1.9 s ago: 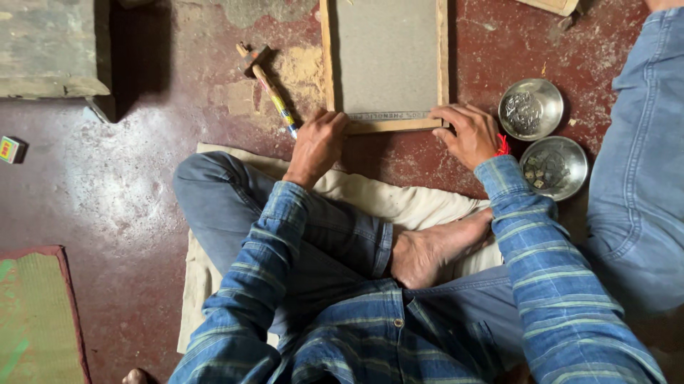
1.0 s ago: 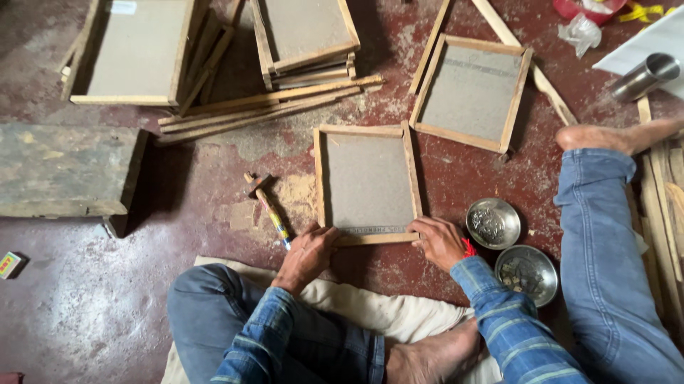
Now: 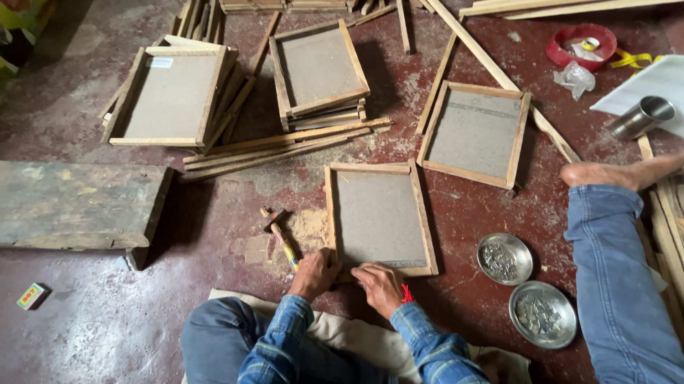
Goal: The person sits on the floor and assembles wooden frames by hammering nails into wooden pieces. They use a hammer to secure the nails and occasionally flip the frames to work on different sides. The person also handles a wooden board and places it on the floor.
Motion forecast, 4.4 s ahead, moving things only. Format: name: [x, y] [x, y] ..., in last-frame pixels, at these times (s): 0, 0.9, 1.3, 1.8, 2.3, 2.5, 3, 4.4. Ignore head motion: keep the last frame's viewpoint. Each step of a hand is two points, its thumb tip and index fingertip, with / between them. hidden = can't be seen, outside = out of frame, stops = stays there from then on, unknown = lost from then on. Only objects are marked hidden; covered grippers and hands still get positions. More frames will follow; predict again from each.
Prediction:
grey printed board with wooden side rails: [379, 219] [377, 218] [379, 219] [377, 224] [380, 225] [382, 231] [386, 251] [377, 242]
short wooden strip: [385, 273] [382, 274] [383, 273] [388, 279] [389, 282] [389, 290] [391, 311] [378, 238]
short wooden strip: [370, 167] [370, 167] [370, 167] [370, 167] [370, 167] [374, 178] [382, 193] [378, 184]
left hand: [339, 261]/[331, 265] [338, 258]/[328, 258] [344, 283]/[347, 272] [347, 290]/[350, 280] [346, 290]/[347, 285] [347, 298]/[349, 284] [347, 309]/[349, 303] [334, 244]/[345, 229]
right hand: [363, 280]/[354, 270] [361, 278]/[356, 272] [402, 284]/[400, 261] [434, 278]/[431, 264] [437, 281]/[429, 268] [443, 294]/[429, 280] [429, 233]/[431, 211] [422, 191]/[417, 177]

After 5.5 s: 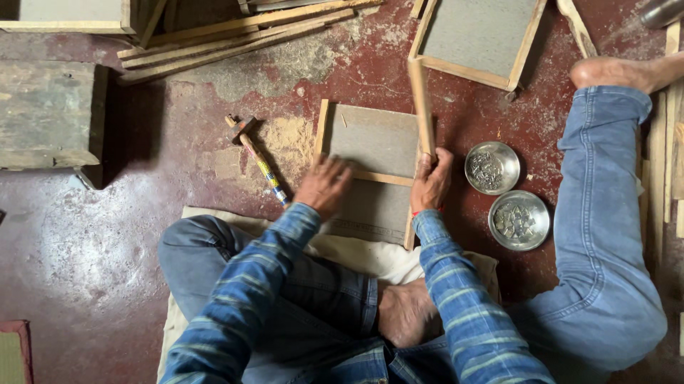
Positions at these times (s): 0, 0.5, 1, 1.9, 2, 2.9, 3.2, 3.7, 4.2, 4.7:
grey printed board with wooden side rails: [367, 174] [363, 179] [355, 136] [358, 123] [358, 123] [355, 127] [357, 125] [336, 115] [150, 132] [79, 287]
short wooden strip: [370, 176] [368, 183] [358, 137] [355, 129] [355, 129] [355, 129] [355, 129] [334, 117] [145, 137] [74, 290]
short wooden strip: [422, 110] [392, 129] [436, 111] [356, 184] [357, 185] [349, 149] [356, 136] [334, 128] [154, 151] [87, 291]
left hand: [335, 189]/[348, 166] [360, 188]/[367, 181] [347, 141]/[357, 136] [313, 192]/[313, 176] [314, 190]/[312, 175] [294, 165]/[300, 157] [319, 144]/[310, 127] [268, 142]/[280, 146] [93, 199]/[79, 203] [92, 334]/[80, 346]
right hand: [426, 155]/[435, 150] [421, 158]/[429, 153] [460, 150]/[462, 145] [387, 199]/[391, 183] [391, 201]/[394, 182] [398, 200]/[403, 160] [395, 198]/[408, 155] [380, 198]/[400, 162] [386, 217]/[396, 182] [386, 214]/[392, 186]

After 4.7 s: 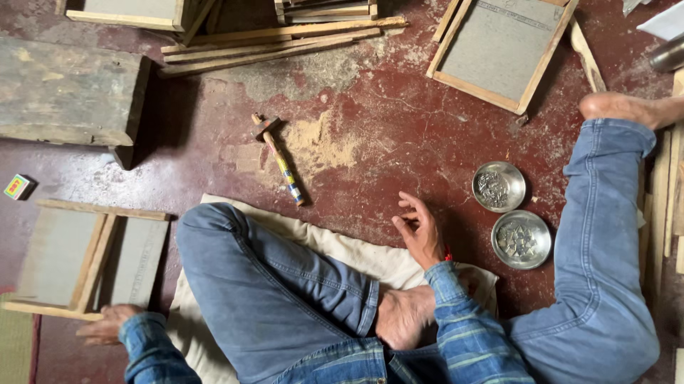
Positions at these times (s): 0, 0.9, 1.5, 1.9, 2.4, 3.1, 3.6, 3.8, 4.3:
grey printed board with wooden side rails: [91, 259] [82, 243] stops
short wooden strip: [88, 261] [78, 243] stops
short wooden strip: [98, 263] [87, 245] stops
framed board with grey back and red woodgrain face: hidden outside outside [375, 149] [385, 144] stops
weathered short wooden strip: hidden hidden hidden [379, 93] [394, 92] stops
left hand: [102, 304]/[90, 314] outside [289, 36]/[279, 31] [326, 192]/[316, 184] [335, 203]/[336, 191] [336, 199]/[337, 188] [338, 198]/[339, 188] [336, 202]/[338, 187] [331, 197]/[337, 183]
right hand: [394, 219]/[403, 193] [395, 210]/[401, 197] [408, 211]/[416, 195] [415, 225]/[434, 193] [409, 216]/[413, 204] [413, 214]/[414, 203] stops

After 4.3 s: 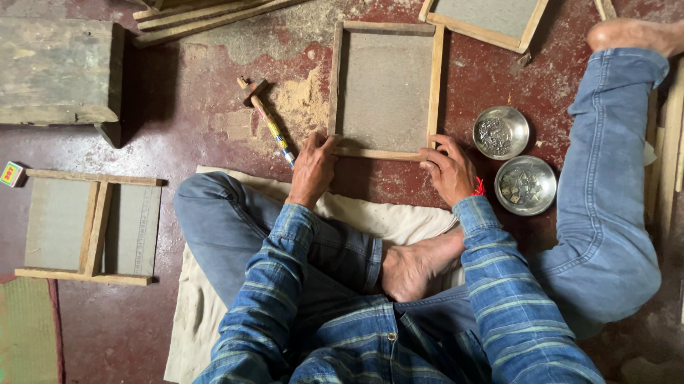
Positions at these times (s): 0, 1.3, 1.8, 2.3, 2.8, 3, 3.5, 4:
framed board with grey back and red woodgrain face: [387, 91] [384, 91] [384, 93] [384, 94] [381, 93] [381, 94] [383, 73] [380, 120]
left hand: [332, 155]/[338, 141] [337, 155]/[338, 147] [335, 159]/[338, 148] [332, 159]/[337, 149] [330, 160]/[319, 134] [333, 155]/[321, 145] [372, 142]/[355, 138] [332, 171]/[325, 164]
right hand: [422, 165]/[421, 152] [420, 164]/[422, 152] [424, 164]/[422, 152] [425, 165]/[420, 154] [422, 172]/[429, 139] [416, 174]/[426, 143] [365, 164]/[375, 137] [416, 175]/[420, 164]

